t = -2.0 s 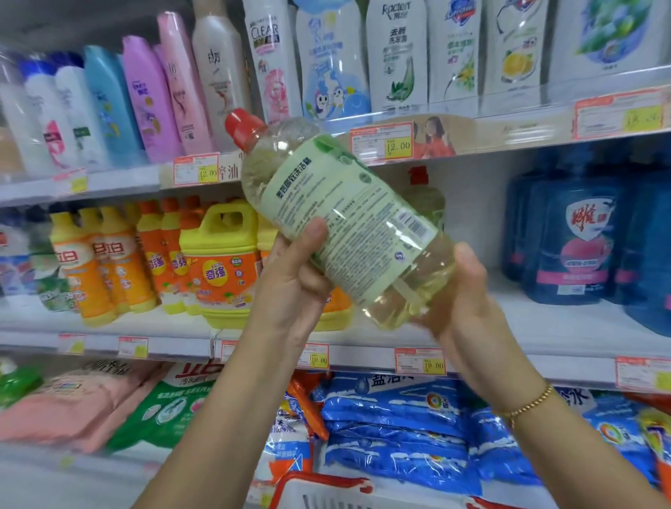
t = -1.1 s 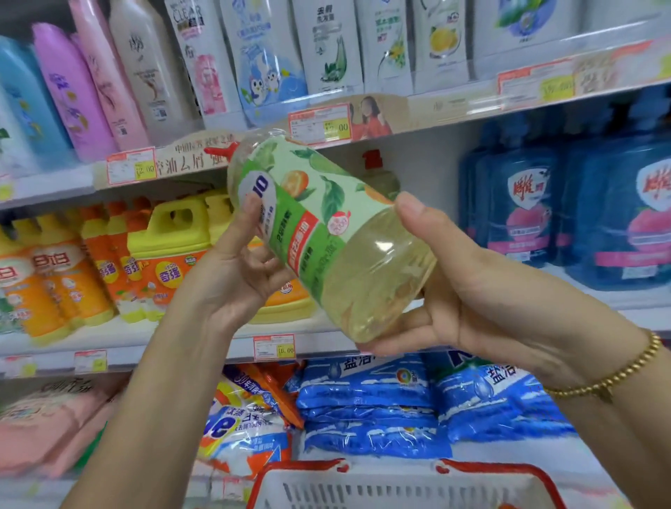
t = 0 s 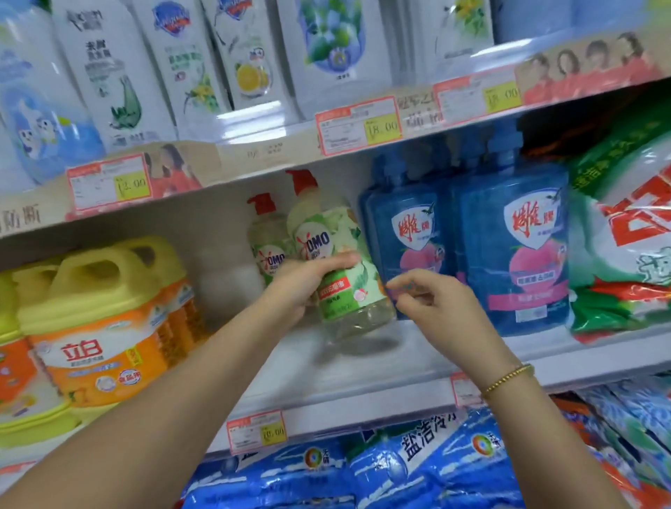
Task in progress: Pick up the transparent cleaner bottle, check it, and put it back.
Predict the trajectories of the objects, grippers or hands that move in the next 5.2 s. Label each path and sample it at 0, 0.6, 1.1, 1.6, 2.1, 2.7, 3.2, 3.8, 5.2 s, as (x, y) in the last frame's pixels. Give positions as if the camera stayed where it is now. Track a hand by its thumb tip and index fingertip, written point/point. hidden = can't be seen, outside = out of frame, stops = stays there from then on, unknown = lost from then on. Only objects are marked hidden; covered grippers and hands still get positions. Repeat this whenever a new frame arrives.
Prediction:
clear OMO bottle with red pump: (335, 262) (329, 250) (330, 251) (326, 256) stops
clear OMO bottle with red pump: hidden hidden hidden hidden outside outside outside outside (265, 275)
left hand: (363, 263)/(343, 260) (356, 258)/(300, 249) (349, 266)/(298, 252) (321, 289)/(310, 299) outside outside outside (158, 414)/(81, 323) (289, 298)/(258, 284)
right hand: (396, 297)/(382, 290) (390, 325)/(388, 321) (386, 323)/(388, 318) (334, 341)/(357, 356) outside outside outside outside/(2, 276) (324, 339)/(336, 344)

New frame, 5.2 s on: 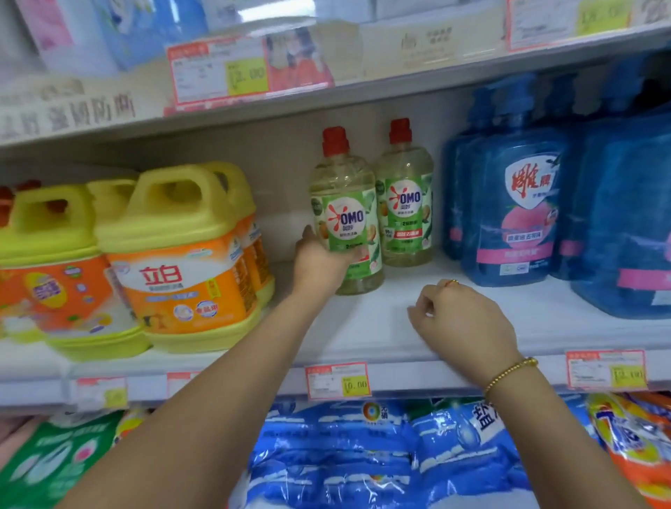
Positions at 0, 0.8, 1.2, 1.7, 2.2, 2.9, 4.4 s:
clear OMO bottle with red pump: hidden outside outside outside (190, 277) (437, 238) (415, 205)
left hand: (369, 248)/(331, 229) outside outside outside (246, 383)/(186, 272) (440, 315)/(418, 257) (107, 417)/(85, 461)
right hand: (411, 295)/(420, 302) outside outside outside (55, 231)/(112, 66) (405, 273)/(453, 212) (170, 364)/(208, 386)

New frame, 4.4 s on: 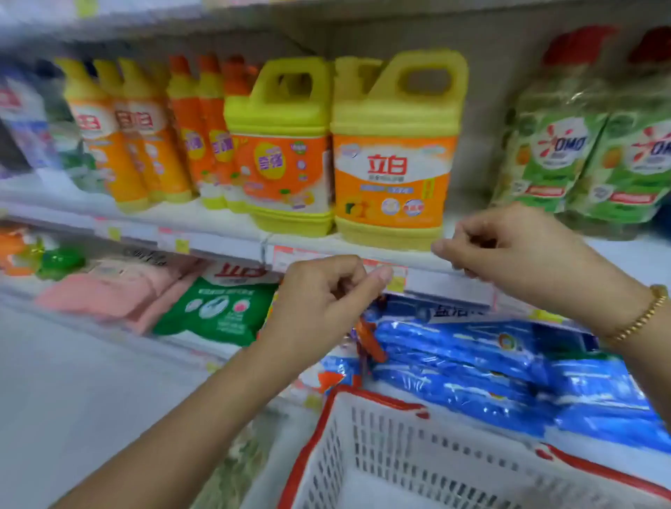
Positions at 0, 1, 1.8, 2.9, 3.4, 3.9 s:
clear OMO bottle with red pump: hidden (179, 501) (613, 132) (580, 159) (555, 187) (555, 187)
left hand: (388, 272)/(356, 301) outside/(179, 478) (599, 251)/(537, 131) (573, 175)/(544, 142) (324, 316)/(298, 350) (223, 454)/(200, 411)
right hand: (430, 243)/(463, 271) (213, 463)/(205, 450) (660, 204)/(634, 167) (596, 229)/(609, 183) (385, 345)/(395, 349) (295, 428)/(310, 422)

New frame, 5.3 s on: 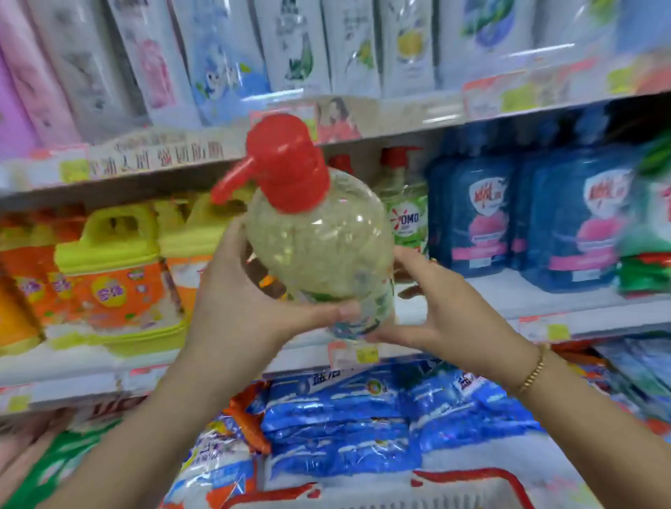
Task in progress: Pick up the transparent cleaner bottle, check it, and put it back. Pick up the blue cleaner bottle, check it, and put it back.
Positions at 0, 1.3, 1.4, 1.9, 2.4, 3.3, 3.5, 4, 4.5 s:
clear OMO bottle with red pump: (344, 170) (348, 241) stops
clear OMO bottle with red pump: (325, 247) (416, 233) (411, 232) (416, 229) stops
blue pump bottle with peach label: (579, 215) (579, 215) (579, 215) (579, 215) (571, 211) (535, 218) (533, 220) (524, 224) (548, 219)
left hand: (353, 321)/(290, 224) (357, 269)/(318, 233) (358, 268)/(319, 232) (483, 242)/(467, 280) (601, 252)/(561, 237) (559, 255)/(515, 233) (554, 256)/(511, 237) (561, 257)/(514, 236) (605, 235)/(546, 218)
right hand: (362, 336)/(364, 254) (419, 264)/(447, 225) (418, 264)/(440, 225) (595, 292)/(590, 298) (588, 266)/(610, 243) (581, 274)/(592, 240) (589, 267)/(613, 228) (553, 282)/(586, 224) (580, 265)/(619, 203)

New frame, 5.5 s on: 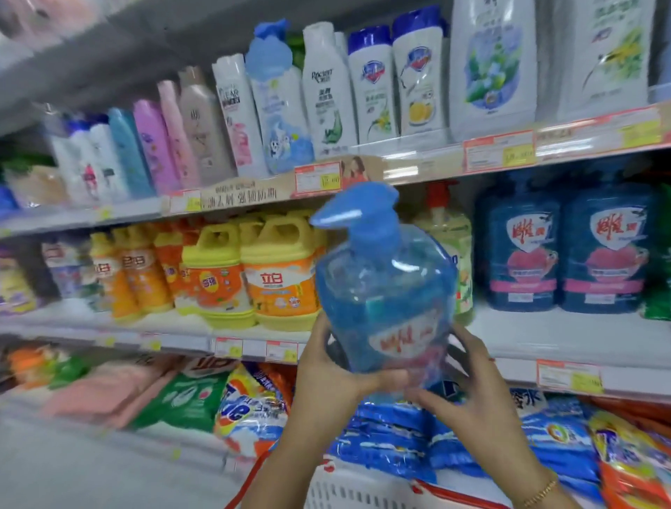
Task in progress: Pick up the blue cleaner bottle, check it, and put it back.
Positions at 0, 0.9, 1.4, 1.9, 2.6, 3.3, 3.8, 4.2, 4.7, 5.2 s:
blue pump bottle with peach label: (388, 310) (362, 294) (328, 296) (356, 337) (432, 422) outside outside outside hidden hidden
left hand: (408, 388)/(371, 315) (334, 334)/(339, 297) (318, 329)/(327, 290) (323, 326)/(322, 269) (345, 341)/(381, 333) outside outside outside (570, 279)/(521, 259) (559, 291)/(514, 270)
right hand: (403, 395)/(434, 316) (423, 333)/(371, 325) (390, 330)/(409, 272) (397, 437)/(387, 335) (522, 392)/(419, 431) outside outside outside (619, 332)/(621, 345) (625, 333)/(615, 349)

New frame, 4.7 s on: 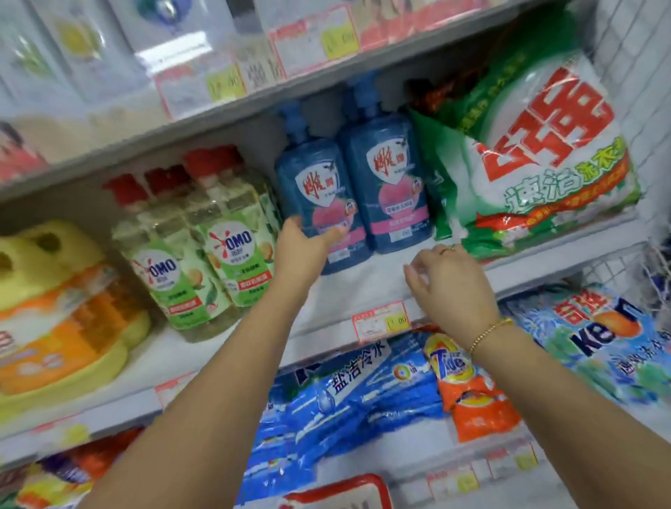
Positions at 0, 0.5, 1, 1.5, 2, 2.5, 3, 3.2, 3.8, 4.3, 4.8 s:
blue pump bottle with peach label: (323, 202) (326, 201) (322, 210) (344, 215) (345, 326) (234, 360) (54, 355) (81, 333) (55, 374) (42, 367) (48, 389)
left hand: (355, 224)/(320, 216) (361, 240)/(327, 230) (354, 214)/(311, 213) (364, 205)/(340, 212) (363, 375)/(317, 311) (170, 508)/(112, 367) outside outside/(8, 360) outside outside outside
right hand: (410, 264)/(418, 275) (414, 263)/(415, 280) (414, 263)/(416, 284) (440, 255)/(451, 231) (395, 440)/(375, 338) (239, 495)/(219, 393) outside/(93, 359) outside/(103, 342) (106, 381)/(75, 390) outside/(18, 387) outside/(55, 406)

